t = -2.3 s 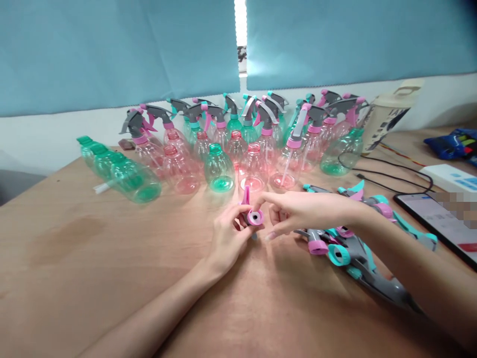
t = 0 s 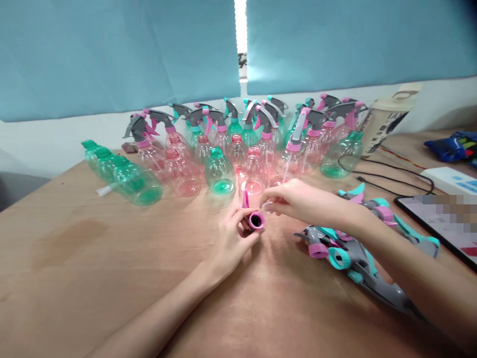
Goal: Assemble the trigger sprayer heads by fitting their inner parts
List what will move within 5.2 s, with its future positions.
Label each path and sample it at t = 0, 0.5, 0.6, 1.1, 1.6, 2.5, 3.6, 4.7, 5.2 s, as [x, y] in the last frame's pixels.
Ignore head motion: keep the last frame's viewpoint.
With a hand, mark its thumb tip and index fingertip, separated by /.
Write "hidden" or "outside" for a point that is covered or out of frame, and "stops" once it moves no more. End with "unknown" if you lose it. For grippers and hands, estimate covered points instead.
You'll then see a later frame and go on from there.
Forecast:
white sealing washer: [266, 207] [266, 206] [267, 206] [268, 204] [268, 203] [261, 225] [261, 223] hidden [262, 222]
left hand: [260, 229]/[261, 217] [262, 229]/[263, 219] [262, 229]/[263, 218] [261, 228]/[262, 210] [260, 228]/[261, 209] [268, 231]/[264, 218] [268, 232]/[267, 218] [265, 231]/[266, 235] [266, 231]/[271, 216]
right hand: [268, 206]/[265, 214] [271, 205]/[266, 214] [271, 205]/[265, 213] [271, 204]/[267, 211] [269, 204]/[267, 211] [260, 217]/[258, 219] [271, 221]/[265, 218] [265, 220]/[268, 223] [271, 216]/[270, 216]

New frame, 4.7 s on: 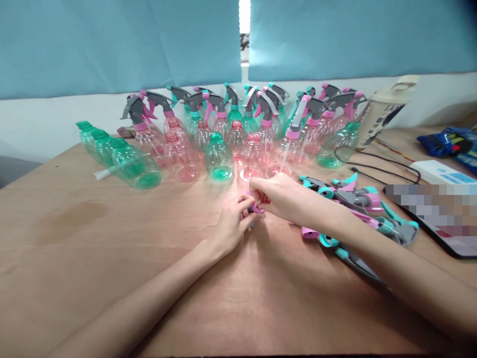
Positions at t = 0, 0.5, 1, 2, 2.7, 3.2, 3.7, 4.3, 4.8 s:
pink and grey sprayer head: [254, 208] [256, 204] [255, 201] [252, 198] [184, 209] [181, 211] [186, 206] stops
white sealing washer: hidden [258, 204] hidden hidden [181, 209] hidden hidden hidden hidden
pink and grey sprayer head: [309, 233] [309, 233] [309, 233] [309, 233] [309, 233] [309, 233] [309, 233] [282, 228] [257, 217]
teal and grey sprayer head: [331, 241] [331, 241] [331, 241] [331, 241] [331, 241] [331, 241] [338, 233] [332, 227] [310, 229]
left hand: [260, 214]/[261, 217] [262, 213]/[267, 199] [260, 210]/[263, 192] [260, 208]/[256, 192] [187, 214]/[184, 203] [183, 223]/[180, 210] [283, 235]/[300, 231] [291, 238]/[289, 229] [265, 226]/[264, 217]
right hand: [261, 202]/[264, 205] [267, 198]/[267, 198] [262, 197]/[259, 189] [255, 195]/[254, 190] [247, 229]/[247, 220] [301, 225]/[299, 216] [334, 251]/[325, 225] [325, 238]/[316, 213] [290, 247]/[283, 203]

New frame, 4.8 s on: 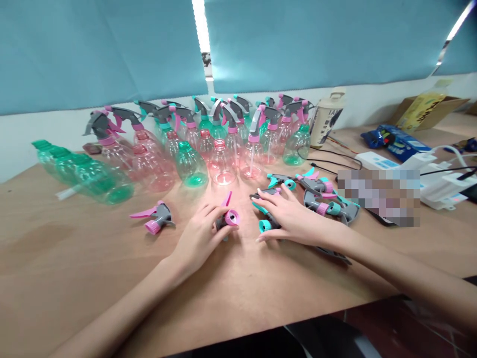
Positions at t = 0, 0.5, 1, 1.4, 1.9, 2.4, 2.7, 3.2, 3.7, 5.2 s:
pink and grey sprayer head: [227, 218] [223, 218] [224, 219] [225, 219] [224, 219] [224, 220] [226, 220] [227, 222] [227, 223] [232, 227]
white sealing washer: [232, 217] [227, 218] [227, 219] [228, 219] [227, 219] [228, 220] [228, 220] [229, 222] [231, 222] [236, 227]
teal and grey sprayer head: [270, 221] [275, 224] [297, 225] [294, 219] [305, 226] stops
pink and grey sprayer head: hidden [265, 199] [273, 202] [273, 202] [273, 202] [273, 202] [261, 205] [253, 204] stops
teal and grey sprayer head: [332, 254] [343, 244] [357, 232] [355, 237] stops
teal and grey sprayer head: [282, 182] [282, 182] [282, 182] [282, 182] [282, 182] [276, 185] [267, 184] stops
teal and grey sprayer head: hidden hidden hidden hidden hidden hidden [309, 179] [296, 181] stops
right hand: [256, 240]/[251, 202] [266, 235]/[255, 223] [300, 230]/[277, 214] [287, 223]/[273, 206] [271, 187]/[271, 177] [290, 180]/[288, 173] [281, 192]/[274, 184] [284, 192]/[275, 186] [242, 212]/[240, 213] [239, 241]/[236, 226]

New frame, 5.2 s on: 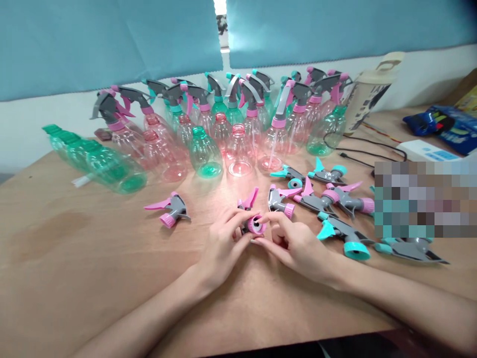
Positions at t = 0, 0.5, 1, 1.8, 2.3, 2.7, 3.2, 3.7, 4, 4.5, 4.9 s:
pink and grey sprayer head: [253, 225] [255, 224] [257, 229] [255, 225] [258, 230] [258, 231] [261, 237] [262, 237] [261, 238] [260, 234] [258, 231]
white sealing washer: [257, 225] [258, 225] [263, 229] [267, 214] [263, 227] [263, 232] [266, 239] [266, 240] [268, 238] [265, 236] [264, 234]
left hand: [251, 231]/[261, 219] [255, 231]/[263, 219] [258, 236]/[266, 224] [258, 236]/[262, 223] [265, 242]/[266, 227] [262, 243]/[265, 227] [262, 250]/[271, 228] [264, 251]/[271, 232] [262, 248]/[273, 231] [262, 247]/[274, 230] [261, 241]/[271, 231]
right hand: [260, 241]/[258, 224] [262, 234]/[258, 222] [269, 229]/[262, 223] [283, 217]/[274, 223] [277, 238]/[270, 235] [281, 228]/[278, 217] [280, 244]/[271, 230] [279, 246]/[266, 223] [276, 246]/[263, 222] [276, 238]/[261, 223] [271, 236]/[260, 227]

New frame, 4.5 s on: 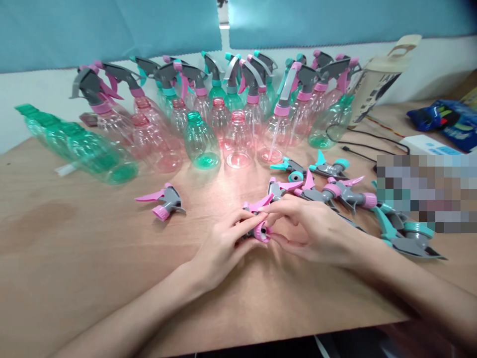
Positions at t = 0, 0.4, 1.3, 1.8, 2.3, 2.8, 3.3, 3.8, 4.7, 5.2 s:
pink and grey sprayer head: [259, 229] [256, 226] [257, 224] [257, 230] [183, 216] [176, 203] [197, 211] [160, 258] [152, 220] [152, 220]
white sealing washer: [264, 231] [263, 229] [262, 224] [260, 231] [176, 223] hidden hidden hidden hidden hidden
left hand: [260, 241]/[273, 224] [259, 235]/[269, 226] [261, 234]/[272, 217] [260, 240]/[268, 218] [183, 232]/[183, 215] [173, 218]/[168, 202] [200, 225]/[205, 216] [133, 280]/[154, 267] [238, 217]/[242, 214] [330, 231]/[329, 220]
right hand: [275, 233]/[260, 218] [271, 231]/[259, 221] [271, 227]/[270, 226] [274, 230]/[280, 217] [268, 227]/[273, 223] [288, 241]/[287, 235] [313, 239]/[309, 236] [270, 252]/[261, 249] [322, 220]/[318, 193] [332, 229]/[327, 193]

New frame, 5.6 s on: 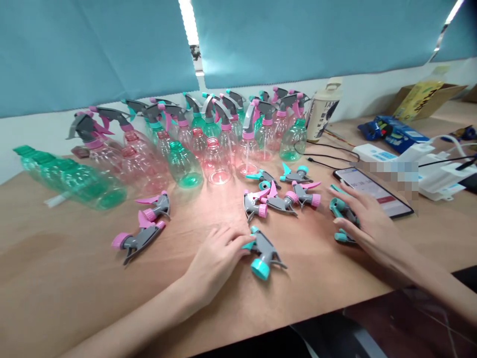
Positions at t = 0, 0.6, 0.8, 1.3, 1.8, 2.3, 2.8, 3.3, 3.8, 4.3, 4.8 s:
teal and grey sprayer head: [263, 252] [228, 229] [233, 227] [233, 238] [227, 231] [220, 226] [219, 226] [220, 228] [224, 226] [225, 227] [228, 231]
pink and grey sprayer head: [253, 205] [253, 205] [253, 205] [250, 201] [241, 204] stops
pink and grey sprayer head: [279, 203] [279, 203] [279, 203] [271, 207] [273, 213] stops
pink and grey sprayer head: [304, 196] [279, 192] [280, 194] [277, 195] [273, 197] stops
teal and grey sprayer head: [347, 231] [318, 237] stops
teal and grey sprayer head: [294, 175] [292, 173] [287, 173] [285, 179] stops
teal and grey sprayer head: [341, 207] [305, 198] [314, 205] stops
left hand: [250, 249]/[255, 241] [216, 228]/[221, 222] [223, 226]/[228, 218] [227, 232]/[226, 219] [219, 230]/[216, 221] [226, 235]/[228, 223] [223, 234]/[228, 217] [223, 237]/[230, 220] [226, 235]/[234, 218] [227, 236]/[235, 217] [231, 241]/[238, 222]
right hand: [329, 221]/[325, 190] [290, 198]/[292, 171] [278, 184]/[280, 170] [256, 218]/[252, 192] [232, 244]/[229, 220] [236, 243]/[229, 221] [233, 247]/[229, 223] [231, 253]/[226, 224] [230, 254]/[224, 225] [229, 256]/[226, 222] [233, 254]/[231, 231]

